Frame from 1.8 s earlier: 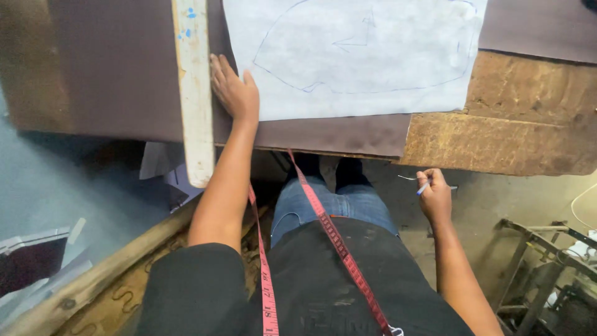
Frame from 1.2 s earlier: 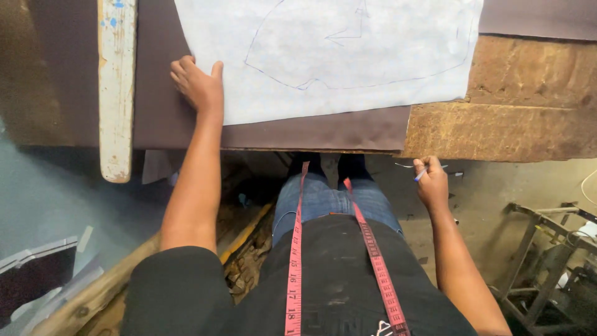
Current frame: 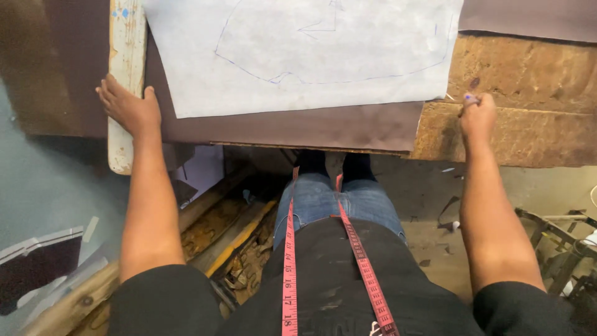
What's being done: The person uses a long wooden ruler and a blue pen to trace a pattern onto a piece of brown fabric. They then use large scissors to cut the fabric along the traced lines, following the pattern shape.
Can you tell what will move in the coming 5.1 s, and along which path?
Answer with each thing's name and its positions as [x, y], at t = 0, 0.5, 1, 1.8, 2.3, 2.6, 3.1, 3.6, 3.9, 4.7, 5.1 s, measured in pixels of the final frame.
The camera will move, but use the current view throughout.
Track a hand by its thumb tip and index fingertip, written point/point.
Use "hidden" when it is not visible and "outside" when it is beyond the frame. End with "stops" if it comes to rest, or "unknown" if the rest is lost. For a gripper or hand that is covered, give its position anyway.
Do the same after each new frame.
long wooden ruler: [127, 42] [127, 31] [65, 64] [302, 133] [361, 116] [341, 120] [332, 118] [340, 109] [335, 107] [343, 102] [342, 103]
blue ballpoint pen: [472, 100] [483, 104] [477, 109] [472, 194] [494, 201] [483, 181] [519, 102] [514, 84] [517, 86] [518, 79] [515, 81]
thin white scrap strip: [451, 96] [476, 102] [475, 101] [470, 112] stops
left hand: [147, 86]/[107, 76] [144, 97]/[95, 76] [113, 129]/[67, 123] [328, 129]/[319, 115] [377, 144]/[363, 117] [405, 137]/[382, 133] [417, 118]/[414, 125] [302, 130]/[296, 126] [296, 132]/[267, 99] [295, 130]/[276, 98] [294, 127]/[278, 96]
right hand: [468, 94]/[472, 102] [483, 100]/[484, 102] [482, 102]/[487, 106] [475, 181]/[474, 170] [504, 190]/[501, 187] [488, 167]/[486, 162] [521, 90]/[526, 87] [511, 75]/[518, 69] [511, 78]/[521, 72] [513, 70]/[522, 66] [511, 72]/[521, 69]

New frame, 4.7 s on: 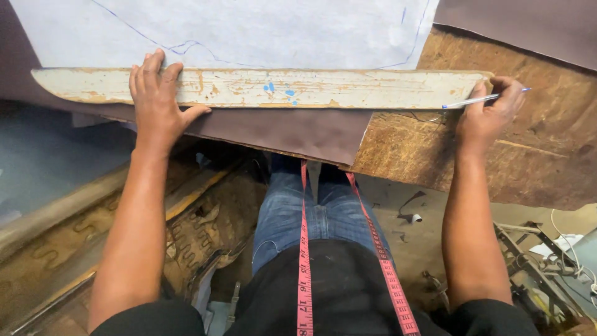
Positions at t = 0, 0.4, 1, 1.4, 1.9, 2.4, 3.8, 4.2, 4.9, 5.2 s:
blue ballpoint pen: [483, 99] [479, 101] [484, 105] [501, 98] [491, 94] [482, 95] [482, 96] [481, 97] [351, 81] [254, 76]
left hand: [209, 110]/[180, 67] [207, 107]/[179, 66] [206, 104]/[178, 64] [209, 107]/[180, 65] [210, 108]/[181, 65] [210, 106]/[182, 66] [251, 98]/[198, 76] [287, 88]/[211, 76] [281, 90]/[212, 78] [262, 81]/[218, 76]
right hand: [481, 86]/[493, 84] [477, 88]/[490, 86] [486, 89]/[496, 92] [501, 84]/[510, 85] [492, 81]/[503, 82] [492, 79]/[498, 84] [491, 80]/[498, 85] [490, 81]/[496, 86] [325, 75]/[329, 65] [240, 81]/[231, 70]

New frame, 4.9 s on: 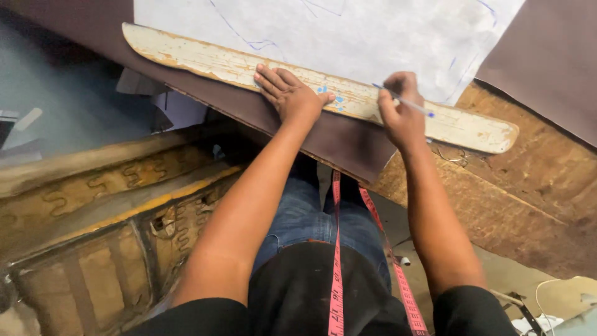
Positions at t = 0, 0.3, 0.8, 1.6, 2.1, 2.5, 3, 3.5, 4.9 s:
long wooden ruler: [319, 91] [321, 92] [323, 96] [320, 91] [306, 91] [306, 90] [312, 92] [313, 90] [318, 94]
blue ballpoint pen: [404, 100] [325, 74] [307, 63] [325, 70] [456, 107] [474, 110] [335, 70] [331, 67] [457, 101]
left hand: [331, 97]/[276, 71] [315, 86]/[277, 72] [306, 87]/[280, 75] [299, 84]/[279, 74] [333, 98]/[271, 72] [332, 98]/[269, 71] [328, 100]/[275, 73] [298, 87]/[278, 73] [340, 99]/[279, 73]
right hand: [383, 90]/[388, 82] [314, 74]/[304, 65] [301, 67]/[300, 63] [322, 75]/[320, 70] [446, 108]/[443, 105] [464, 114]/[464, 110] [337, 81]/[345, 75] [324, 72]/[321, 69] [447, 105]/[442, 102]

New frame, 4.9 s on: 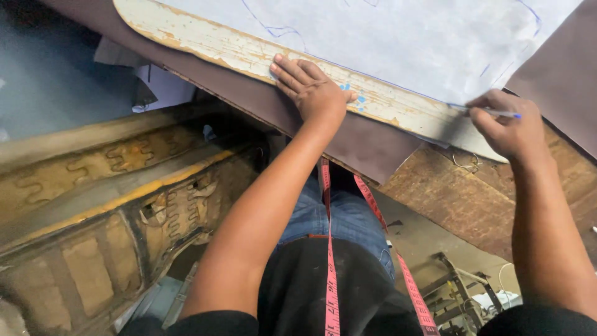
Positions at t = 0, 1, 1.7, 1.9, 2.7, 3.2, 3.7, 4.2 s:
long wooden ruler: [336, 87] [326, 84] [318, 91] [320, 91] [287, 89] stops
blue ballpoint pen: [487, 111] [380, 97] [372, 102] [393, 116] [340, 150] [336, 145] stops
left hand: [358, 94]/[295, 60] [357, 94]/[306, 49] [244, 54]/[207, 40] [229, 63]/[179, 58] unknown
right hand: [476, 115]/[469, 110] [372, 91]/[372, 77] [351, 110]/[365, 83] [366, 140]/[394, 97] [314, 154]/[343, 132] [310, 149]/[340, 129] stops

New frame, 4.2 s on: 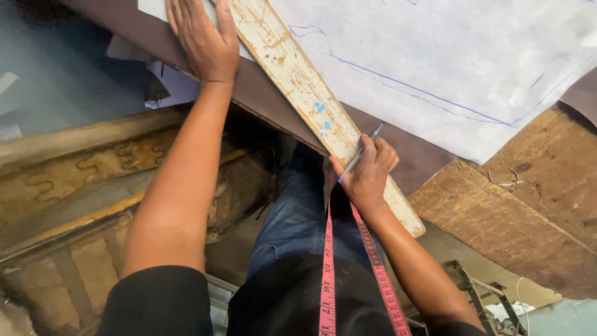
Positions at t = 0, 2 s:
left hand: [221, 0]/outside [277, 44]/outside
right hand: [332, 158]/[365, 137] [353, 151]/[364, 131]

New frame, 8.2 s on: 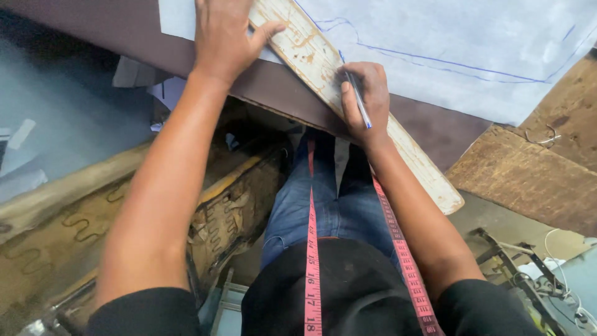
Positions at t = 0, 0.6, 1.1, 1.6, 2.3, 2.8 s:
long wooden ruler: hidden [328, 95] [324, 93] [314, 78] [309, 75] [306, 72]
blue ballpoint pen: [355, 91] [351, 91] [354, 78] [338, 81] stops
right hand: [347, 84]/[343, 72] [343, 85]/[346, 69] [350, 61]/[351, 58] [332, 66]/[334, 63] stops

